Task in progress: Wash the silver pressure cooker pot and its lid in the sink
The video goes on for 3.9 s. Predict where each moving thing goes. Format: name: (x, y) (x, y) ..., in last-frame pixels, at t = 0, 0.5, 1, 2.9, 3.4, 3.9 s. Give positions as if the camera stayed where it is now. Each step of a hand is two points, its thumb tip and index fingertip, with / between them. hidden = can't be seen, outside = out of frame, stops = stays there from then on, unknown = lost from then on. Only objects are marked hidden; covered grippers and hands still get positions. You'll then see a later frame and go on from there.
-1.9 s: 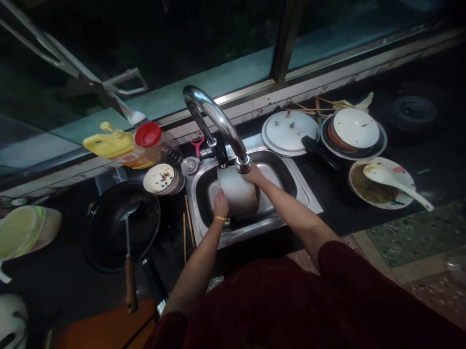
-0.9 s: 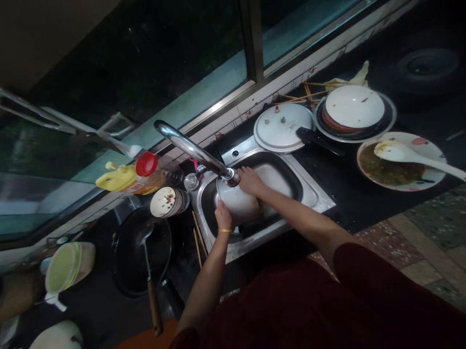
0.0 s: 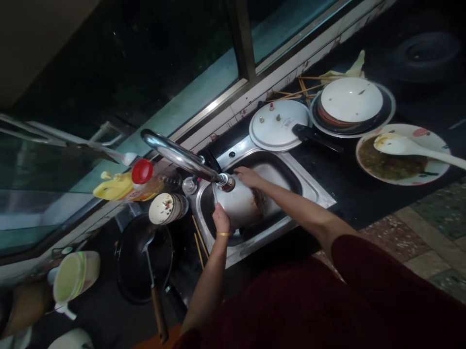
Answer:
silver pressure cooker pot: (239, 203) (239, 204) (237, 203) (236, 195) (235, 193) hidden
left hand: (216, 201)/(225, 211) (216, 201)/(225, 211) (217, 201)/(228, 207) (214, 181)/(215, 183) (236, 200)/(231, 187) (211, 206)/(203, 202)
right hand: (239, 175)/(233, 173) (224, 179)/(225, 175) (226, 192)/(222, 184) (227, 212)/(221, 201) (249, 176)/(240, 168) unknown

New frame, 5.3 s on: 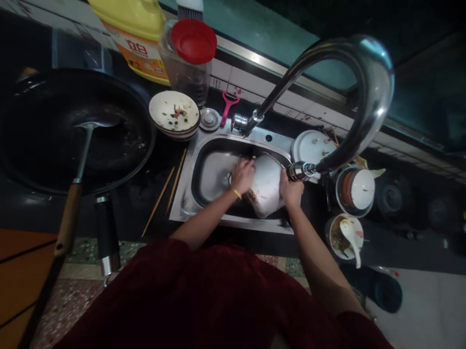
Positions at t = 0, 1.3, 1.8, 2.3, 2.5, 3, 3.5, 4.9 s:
steel wool scrubber: (252, 162) (255, 169) (251, 166) (247, 163) (263, 194) (259, 196) (246, 191) (240, 181)
left hand: (252, 170)/(255, 164) (255, 177)/(257, 168) (246, 178)/(247, 168) (249, 169)/(249, 161) (266, 195)/(262, 180) (262, 204)/(256, 188) (251, 193)/(246, 188) (248, 190)/(245, 196)
right hand: (284, 174)/(283, 181) (282, 171)/(280, 173) stops

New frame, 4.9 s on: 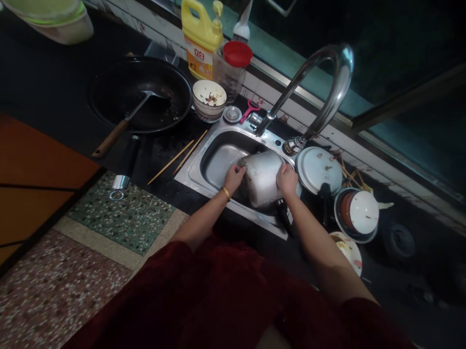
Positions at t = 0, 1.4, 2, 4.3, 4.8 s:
steel wool scrubber: (242, 165) (251, 178) hidden (261, 150) (265, 154)
left hand: (247, 175)/(243, 180) (255, 173)/(250, 175) (260, 175)/(255, 177) (256, 152)/(259, 152) (260, 165)/(266, 161)

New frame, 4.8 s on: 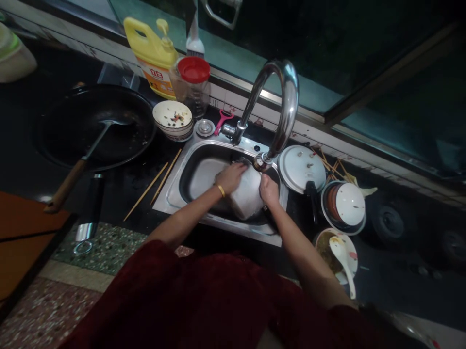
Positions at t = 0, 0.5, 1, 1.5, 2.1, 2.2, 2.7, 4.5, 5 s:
silver pressure cooker pot: (245, 191) (245, 191) (241, 189) (240, 188) (239, 185) (242, 189) (237, 185) stops
steel wool scrubber: (244, 165) (242, 166) (244, 169) (246, 176) (248, 184) (236, 165) (234, 184) hidden hidden
left hand: (240, 177)/(246, 172) (239, 172)/(243, 167) (243, 182)/(246, 173) (238, 175)/(238, 170) (248, 191)/(253, 180) (236, 178)/(240, 171) (234, 195)/(240, 183) (218, 172)/(224, 171) (221, 171)/(226, 172)

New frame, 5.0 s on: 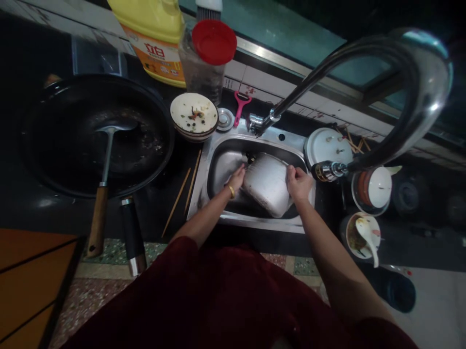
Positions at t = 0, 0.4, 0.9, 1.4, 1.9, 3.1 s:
steel wool scrubber: hidden hidden (244, 162) (252, 173) (243, 159) (254, 181)
right hand: (292, 165)/(288, 176) (288, 163)/(286, 173) (292, 164)/(288, 172) (292, 162)/(289, 170) (290, 160)/(289, 168) (289, 155)/(288, 161)

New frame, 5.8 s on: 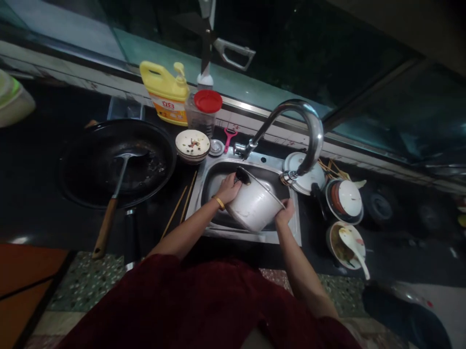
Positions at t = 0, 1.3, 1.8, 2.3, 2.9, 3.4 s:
silver pressure cooker pot: (254, 203) (260, 198) (261, 202) (270, 205) (276, 210) (280, 205)
left hand: (238, 180)/(238, 172) (281, 199)/(286, 187) (265, 186)/(270, 175) (257, 182)/(257, 171) (270, 214)/(272, 198) (277, 198)/(277, 185)
right hand: (286, 199)/(281, 204) (285, 212)/(278, 220) (283, 210)/(274, 219) (291, 211)/(281, 221) (297, 216)/(290, 225) (302, 214)/(297, 223)

